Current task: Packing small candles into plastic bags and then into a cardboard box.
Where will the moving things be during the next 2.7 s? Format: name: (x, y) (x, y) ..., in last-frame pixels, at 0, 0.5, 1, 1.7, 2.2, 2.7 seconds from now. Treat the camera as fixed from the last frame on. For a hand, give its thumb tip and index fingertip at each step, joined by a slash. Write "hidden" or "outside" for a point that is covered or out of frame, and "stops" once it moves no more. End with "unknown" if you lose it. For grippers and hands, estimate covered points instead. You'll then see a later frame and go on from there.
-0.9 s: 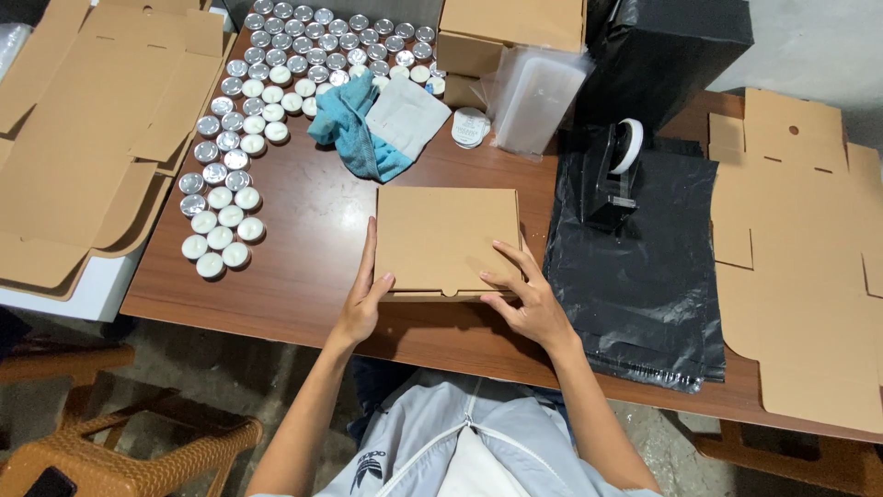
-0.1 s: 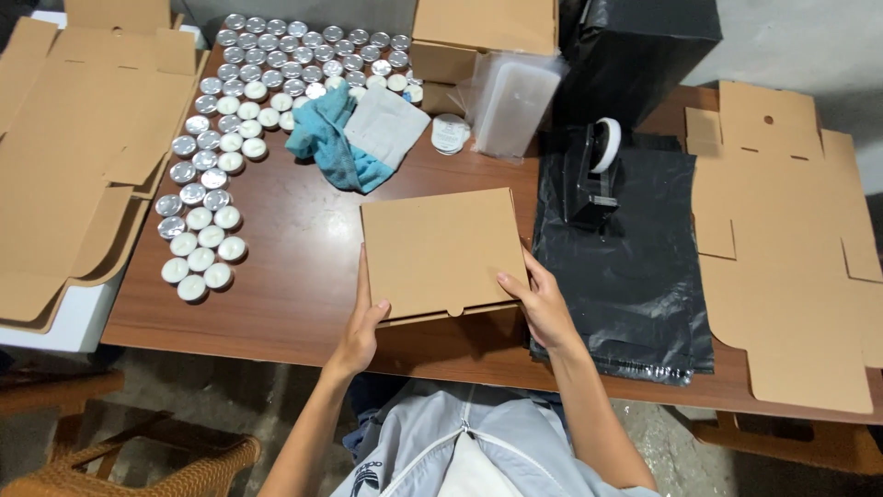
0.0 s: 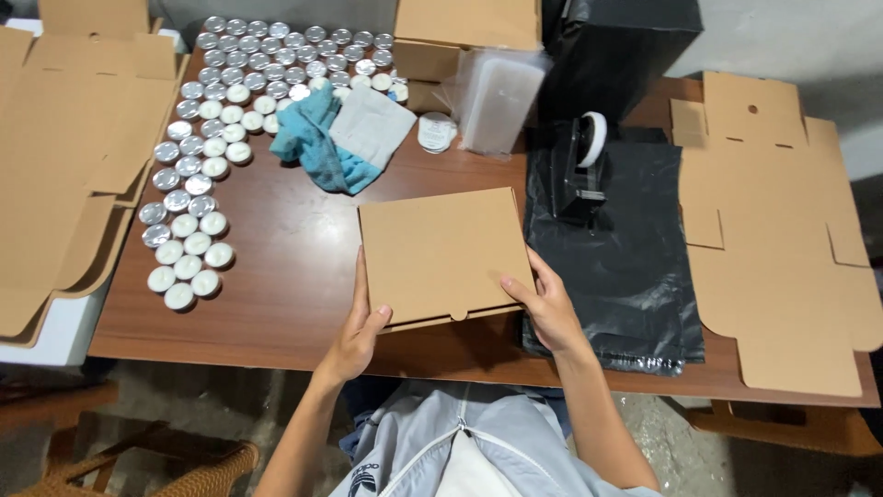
closed small cardboard box: (446, 257) (573, 278) (653, 278) (699, 258) (685, 246) (693, 245)
left hand: (385, 305)/(361, 247) (516, 310)/(499, 243) (606, 295)/(594, 231) (651, 276)/(641, 206) (559, 208)/(560, 180) (546, 176)/(556, 144)
right hand: (498, 277)/(514, 236) (622, 314)/(640, 276) (719, 338)/(723, 313) (740, 321)/(751, 298) (743, 282)/(756, 255) (556, 207)/(597, 200)

